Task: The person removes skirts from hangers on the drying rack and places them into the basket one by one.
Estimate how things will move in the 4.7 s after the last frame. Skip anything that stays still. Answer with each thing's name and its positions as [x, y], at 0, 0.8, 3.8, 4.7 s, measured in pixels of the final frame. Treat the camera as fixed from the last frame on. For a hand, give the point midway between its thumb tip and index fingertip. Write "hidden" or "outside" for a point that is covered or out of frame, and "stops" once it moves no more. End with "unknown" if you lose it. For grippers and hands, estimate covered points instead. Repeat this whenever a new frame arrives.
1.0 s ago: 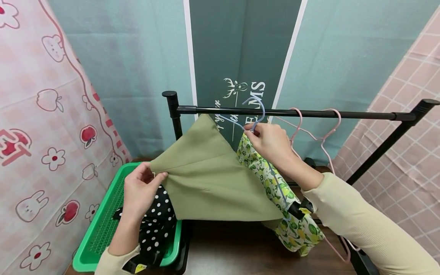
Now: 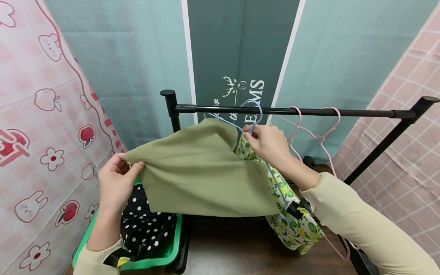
olive green skirt: [205, 173] [199, 172] [104, 195] [137, 212]
blue hanger: [244, 130] [247, 131] [270, 148] [298, 149]
left hand: [142, 160] [126, 148] [47, 170] [117, 210]
right hand: [256, 139] [260, 138] [275, 136] [310, 142]

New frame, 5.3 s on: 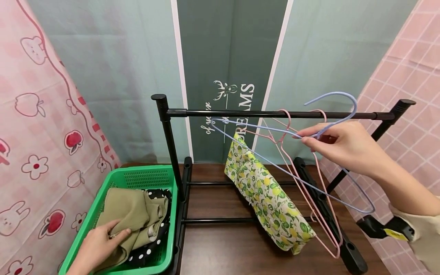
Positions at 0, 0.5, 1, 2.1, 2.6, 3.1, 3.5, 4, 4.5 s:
olive green skirt: [132, 215] [132, 220] [137, 226] stops
blue hanger: [302, 153] [319, 153] [335, 148] hidden hidden [378, 182] [364, 175] [343, 160] [329, 147]
left hand: [127, 228] [134, 239] [133, 230] [139, 196] [144, 188] [149, 184] [154, 182] [158, 183] [161, 183]
right hand: [309, 139] [334, 142] [362, 141] unknown

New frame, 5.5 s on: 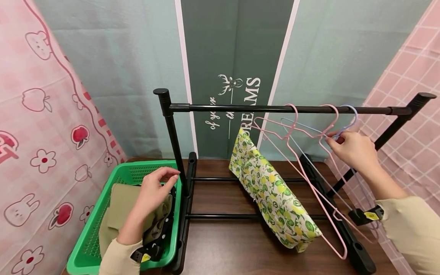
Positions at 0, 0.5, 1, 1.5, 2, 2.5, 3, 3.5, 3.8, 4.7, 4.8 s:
lemon print skirt: [272, 194] [272, 194] [272, 194] [272, 194] [272, 194] [272, 194] [272, 194] [272, 194] [253, 187] [242, 191] [238, 189]
pink hanger: [286, 144] [286, 144] [286, 144] [286, 144] [285, 143] [283, 142] [279, 142] [270, 135] [266, 135] [257, 129] [259, 130]
left hand: [181, 176] [183, 176] [185, 175] [196, 179] [206, 184] [212, 188] [218, 194] [224, 193] [224, 188] [228, 193] [222, 191]
right hand: [338, 141] [341, 138] [352, 132] [307, 140] [287, 142] [283, 141] [279, 140] [272, 135] [269, 135] [257, 128] [258, 128]

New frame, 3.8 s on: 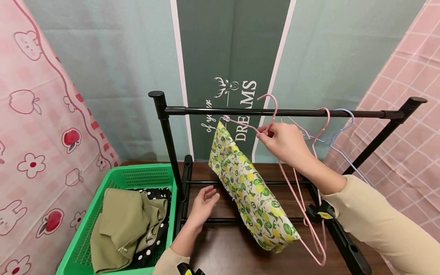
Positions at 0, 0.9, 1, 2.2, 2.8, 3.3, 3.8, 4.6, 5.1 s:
lemon print skirt: [250, 191] [239, 196] [235, 194] [215, 179] [209, 182] [207, 183] [196, 183] [128, 196] [114, 186]
pink hanger: [263, 137] [254, 132] [256, 132] [258, 136] [257, 136] [261, 137] [261, 138] [268, 144] [274, 146]
left hand: [220, 192] [224, 197] [218, 194] [179, 167] [159, 164] [139, 159] [126, 149] [65, 146] unknown
right hand: [265, 138] [253, 131] [255, 131] [258, 139] [262, 141] [265, 141] [264, 141] [275, 140] [281, 141]

